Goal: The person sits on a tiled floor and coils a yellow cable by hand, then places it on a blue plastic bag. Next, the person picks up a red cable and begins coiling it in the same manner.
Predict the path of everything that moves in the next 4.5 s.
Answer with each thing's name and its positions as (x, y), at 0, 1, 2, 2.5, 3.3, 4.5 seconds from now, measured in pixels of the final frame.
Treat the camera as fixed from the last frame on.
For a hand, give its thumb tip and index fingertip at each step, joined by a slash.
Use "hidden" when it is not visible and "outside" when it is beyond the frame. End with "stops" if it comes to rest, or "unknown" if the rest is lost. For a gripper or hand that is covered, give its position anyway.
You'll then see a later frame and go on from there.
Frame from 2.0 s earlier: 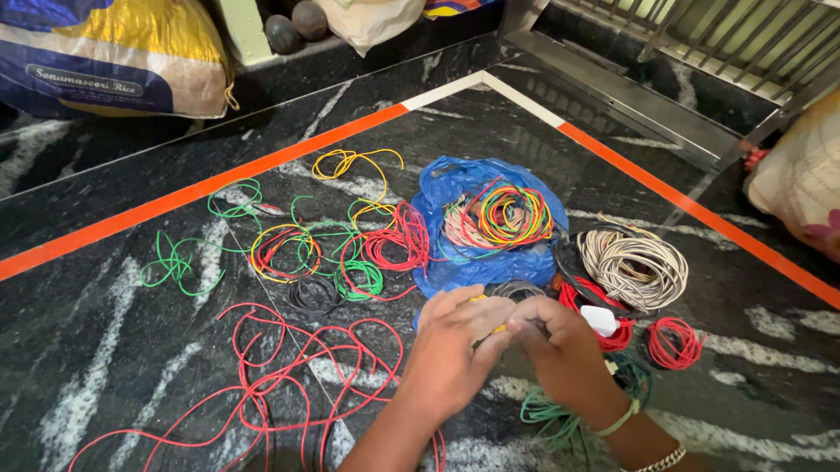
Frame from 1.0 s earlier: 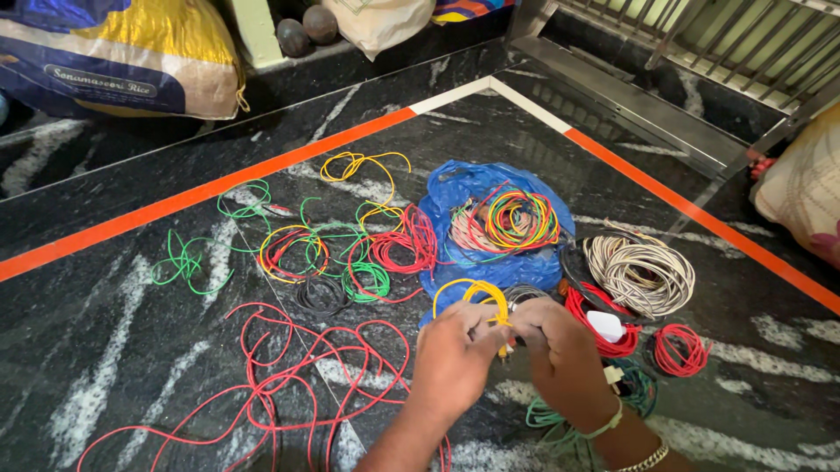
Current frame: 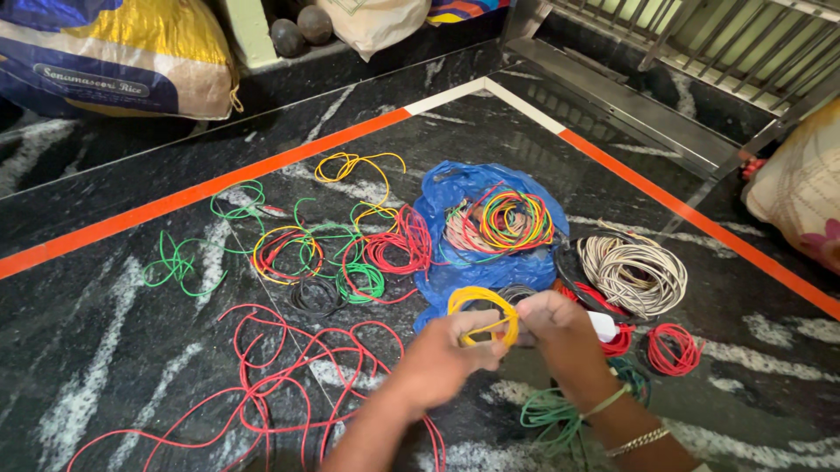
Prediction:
small yellow cable coil: (483, 319) (484, 342) (494, 333) (491, 348) (490, 336) (491, 284)
left hand: (502, 345)/(508, 332) (484, 326)/(488, 335) (485, 317)/(498, 322) (492, 337)/(495, 332) (492, 316)/(485, 332) (423, 264)/(417, 280)
right hand: (524, 307)/(519, 312) (517, 305)/(511, 311) (502, 324)/(499, 314) (506, 315)/(496, 314) (503, 328)/(485, 323) (507, 286)/(504, 280)

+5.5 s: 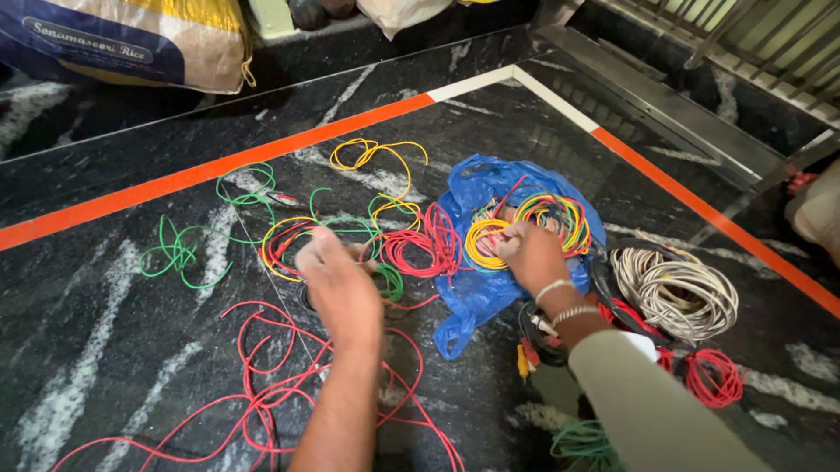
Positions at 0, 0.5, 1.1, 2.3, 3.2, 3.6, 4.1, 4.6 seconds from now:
red cable bundle with black tie: (424, 244) (408, 244) (436, 240) (568, 320) (497, 326) (539, 336) (547, 351) (543, 390)
left hand: (316, 229)/(333, 235) (310, 217)/(323, 222) (341, 218)/(333, 222) (377, 262)/(348, 243) (481, 307)/(488, 302) (518, 302)/(516, 297) (439, 269)/(522, 312) (523, 380)/(522, 349)
right hand: (495, 244)/(505, 235) (408, 272)/(422, 248) (449, 269)/(452, 250) (577, 350)/(578, 333) (506, 392)/(518, 346) (507, 356)/(516, 310) (532, 342)/(539, 316) (533, 400)/(524, 344)

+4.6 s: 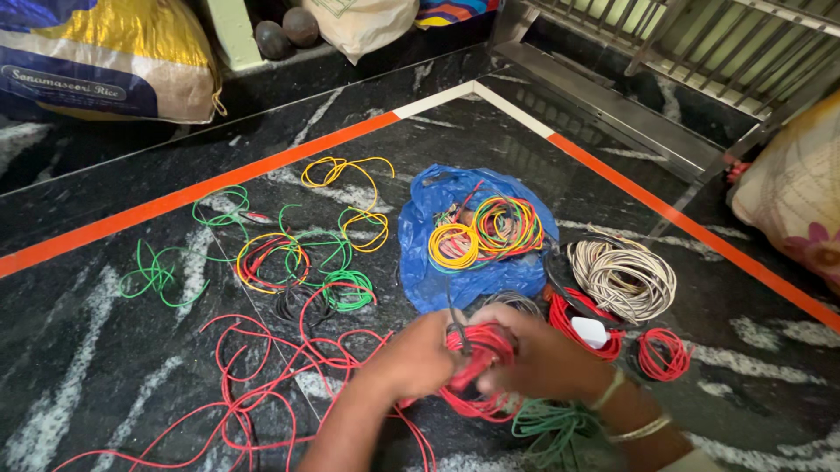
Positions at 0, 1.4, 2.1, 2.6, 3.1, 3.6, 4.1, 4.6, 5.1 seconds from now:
red cable bundle with black tie: (480, 367) (457, 332) (497, 389) (515, 413) (504, 406) (500, 404) (487, 410) (490, 419) (485, 405)
left hand: (472, 364)/(472, 337) (457, 317)/(451, 304) (493, 373)/(503, 336) (508, 385)/(500, 362) (495, 365)/(488, 346) (490, 351)/(484, 333) (495, 382)/(486, 348) (496, 336)/(487, 358) (481, 321)/(472, 342)
right hand: (481, 381)/(472, 332) (451, 357)/(457, 343) (501, 330)/(474, 333) (525, 378)/(501, 368) (515, 348)/(511, 348) (507, 343)/(486, 344) (501, 339)/(497, 333) (538, 330)/(534, 329) (505, 316)/(494, 319)

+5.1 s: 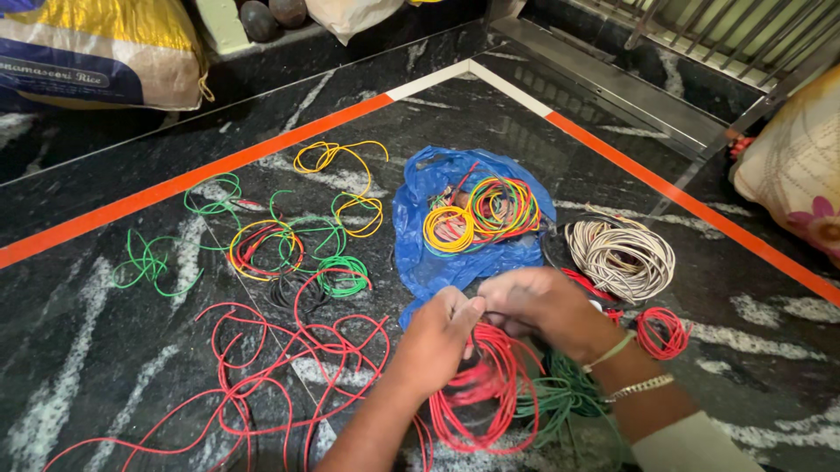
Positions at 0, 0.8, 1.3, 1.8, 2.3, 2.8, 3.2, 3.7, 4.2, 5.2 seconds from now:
red cable bundle with black tie: (482, 387) (480, 351) (463, 328) (443, 320) (444, 326) (467, 325) (451, 358) (449, 366) (453, 333) (474, 348)
left hand: (477, 303)/(469, 325) (491, 322)/(463, 304) (447, 295)/(442, 289) (415, 257)/(423, 281) (410, 264)/(414, 287) (460, 275)/(471, 271) (473, 306)/(483, 310) (476, 309)/(473, 319) (454, 277)/(457, 281) (448, 280)/(468, 289)
right hand: (502, 297)/(491, 301) (487, 317)/(496, 310) (497, 331)/(503, 326) (479, 366)/(492, 368) (495, 343)/(501, 358) (460, 330)/(461, 331) (517, 302)/(508, 273) (530, 296)/(535, 291) (529, 316)/(538, 326) (542, 279)/(535, 289)

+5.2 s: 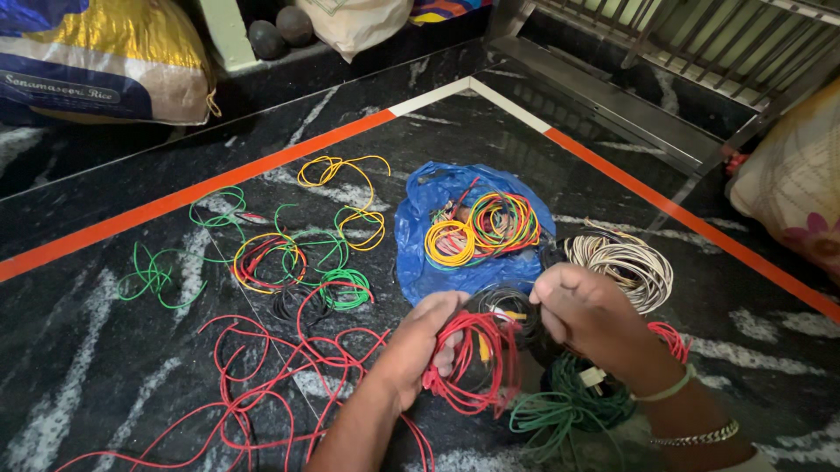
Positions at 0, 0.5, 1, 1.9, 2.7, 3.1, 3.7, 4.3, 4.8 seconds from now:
red cable bundle with black tie: (472, 362) (471, 345) (470, 344) (456, 331) (491, 370) (495, 380) (478, 376) (455, 352) (459, 349)
left hand: (447, 294)/(466, 303) (460, 309)/(478, 305) (467, 317)/(470, 302) (438, 304)/(450, 285) (472, 307)/(487, 298) (453, 295)/(491, 298) (469, 293)/(469, 308) (435, 285)/(432, 315) (434, 290)/(422, 313)
right hand: (539, 293)/(532, 303) (473, 334)/(480, 325) (476, 330)/(473, 332) (513, 327)/(501, 330) (514, 310)/(484, 305) (482, 313)/(468, 312) (488, 344)/(468, 356) (482, 343)/(484, 339) (448, 334)/(474, 349)

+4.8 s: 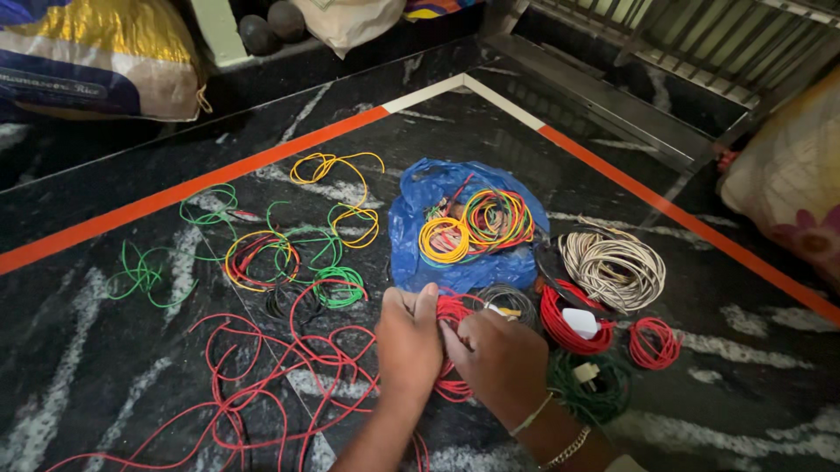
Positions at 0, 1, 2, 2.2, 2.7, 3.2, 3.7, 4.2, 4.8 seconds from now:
red cable bundle with black tie: (454, 346) (438, 335) (470, 370) (468, 369) (469, 364) (465, 366) (467, 370) (470, 370) (468, 378)
left hand: (430, 286)/(417, 310) (420, 286)/(405, 303) (474, 315)/(461, 321) (468, 316)/(462, 322) (450, 301)/(444, 320) (442, 299)/(436, 324) (442, 301)/(436, 313) (437, 303)/(441, 310) (458, 311)/(460, 320)
right hand: (443, 331)/(469, 346) (460, 349)/(473, 370) (499, 307)/(482, 297) (498, 313)/(480, 309) (494, 316)/(482, 315) (492, 315)/(483, 306) (482, 319)/(478, 309) (479, 316)/(481, 310) (478, 319)/(477, 316)

